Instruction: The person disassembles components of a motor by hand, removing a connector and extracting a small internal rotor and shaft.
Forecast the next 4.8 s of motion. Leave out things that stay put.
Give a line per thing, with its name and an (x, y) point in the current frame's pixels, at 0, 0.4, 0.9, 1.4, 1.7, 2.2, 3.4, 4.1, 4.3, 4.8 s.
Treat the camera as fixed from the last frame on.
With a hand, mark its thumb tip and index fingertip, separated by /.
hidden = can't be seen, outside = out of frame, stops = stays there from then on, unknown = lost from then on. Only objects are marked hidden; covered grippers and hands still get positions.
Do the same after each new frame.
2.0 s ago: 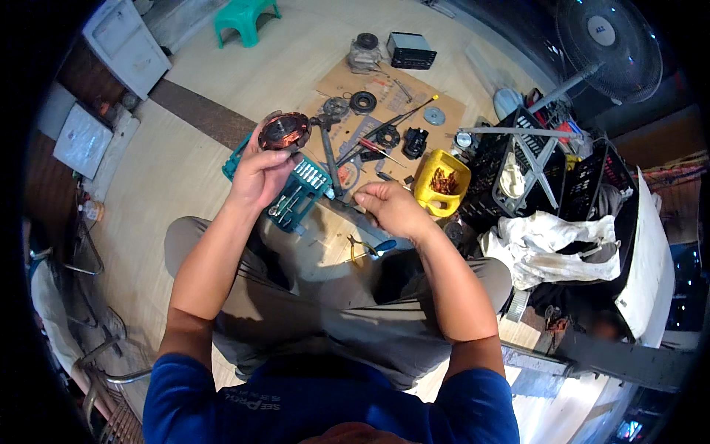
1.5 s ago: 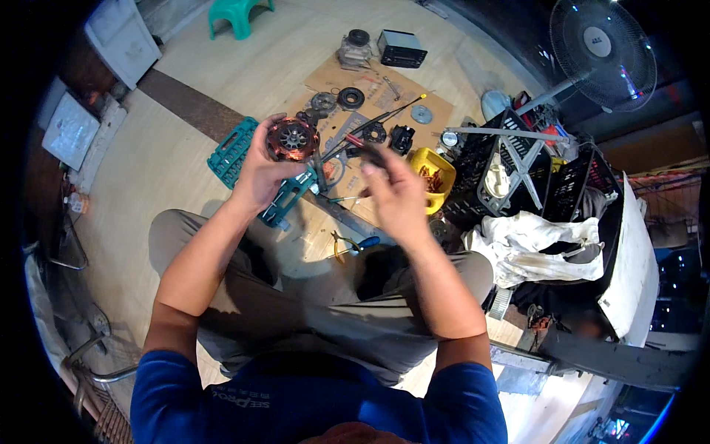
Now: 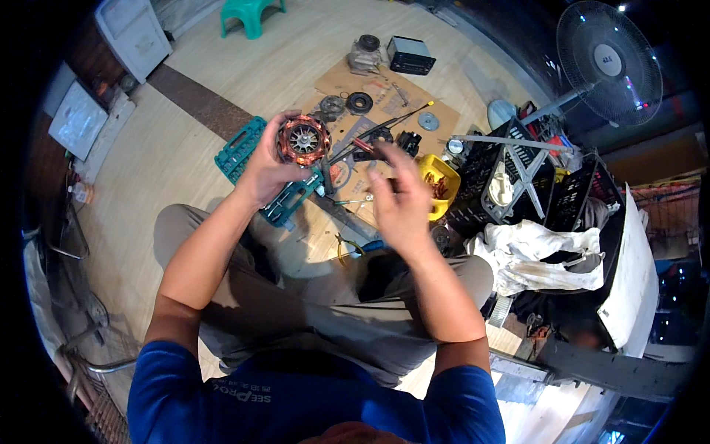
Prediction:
motor stator with copper windings: (303, 140) (311, 146) (311, 152) (295, 129) (311, 143) (320, 154) (274, 180) (295, 192) (280, 196) (280, 196)
thin copper wire strand: hidden (314, 186) (361, 166) (335, 197) (336, 186) (337, 166) (388, 155) (382, 164) (366, 158) (330, 152)
left hand: (309, 176)/(301, 114) (311, 185)/(306, 119) (286, 183)/(312, 125) (292, 157)/(286, 106) (303, 172)/(299, 116) (307, 185)/(305, 124) (286, 186)/(279, 170) (294, 206)/(286, 181) (265, 181)/(254, 167) (315, 147)/(327, 148)
right hand: (367, 175)/(381, 147) (321, 194)/(323, 185) (365, 170)/(364, 173) (343, 207)/(344, 203) (343, 179)/(355, 150) (341, 173)/(340, 175) (397, 156)/(388, 162) (386, 163)/(377, 169) (370, 160)/(361, 166) (342, 162)/(337, 156)

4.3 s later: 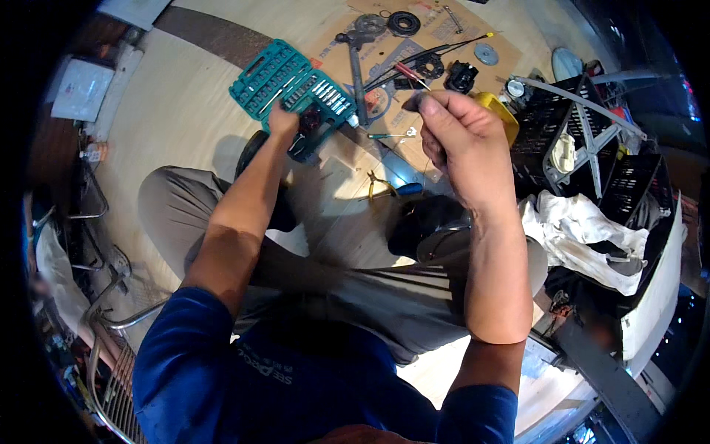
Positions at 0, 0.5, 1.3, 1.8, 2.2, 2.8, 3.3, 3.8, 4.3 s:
thin copper wire strand: (417, 99) (363, 86) (380, 69) (347, 72) (355, 70) (326, 68) (339, 74) (360, 104) (366, 112)
left hand: (295, 110)/(282, 94) (340, 78)/(360, 78) (349, 43)/(379, 45) (322, 38)/(338, 38) (343, 41)/(365, 50) (310, 14)/(330, 20) (332, 43)/(337, 60) (354, 95)/(357, 109) (361, 107)/(358, 125)
right hand: (423, 102)/(409, 108) (378, 102)/(372, 92) (377, 110)/(377, 105) (346, 114)/(345, 110) (349, 104)/(347, 103) (333, 123)/(332, 120) (353, 123)/(352, 122) (365, 127)/(372, 124) (375, 120)/(385, 119)

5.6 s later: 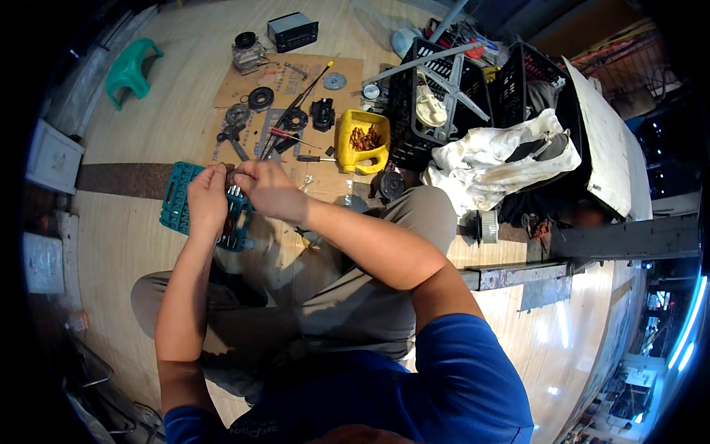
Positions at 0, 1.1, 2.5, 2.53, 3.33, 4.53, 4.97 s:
thin copper wire strand: (230, 171) (236, 185) (222, 182) (220, 182) (239, 180) (248, 181) (228, 175)
left hand: (219, 166)/(228, 170) (232, 189)/(236, 198) (214, 164)/(226, 162) (211, 162)/(224, 158) (237, 181)/(240, 193) (245, 185)/(246, 198) (221, 161)/(229, 160)
right hand: (236, 179)/(237, 183) (242, 181)/(248, 193) (227, 186)/(230, 203) (226, 189)/(228, 206) (242, 176)/(247, 184) (247, 170)/(254, 177) (232, 182)/(228, 193)

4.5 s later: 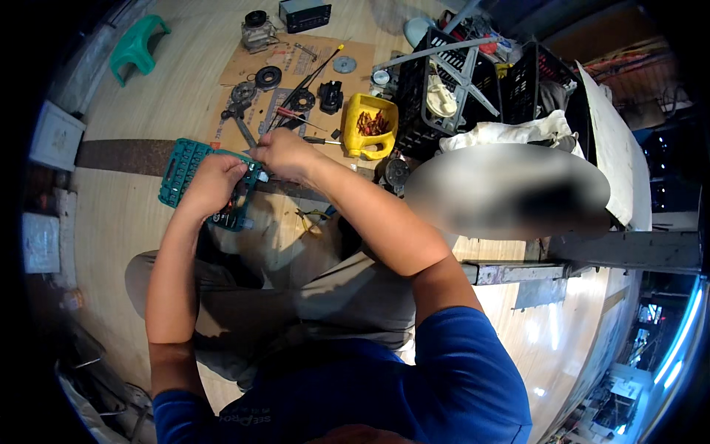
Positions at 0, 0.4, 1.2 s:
thin copper wire strand: (248, 160) (228, 153) (246, 168)
left hand: (245, 163)/(246, 176) (222, 139)/(230, 137) (242, 178)/(241, 191)
right hand: (249, 148)/(255, 155) (232, 160)/(228, 172) (242, 158)/(251, 172)

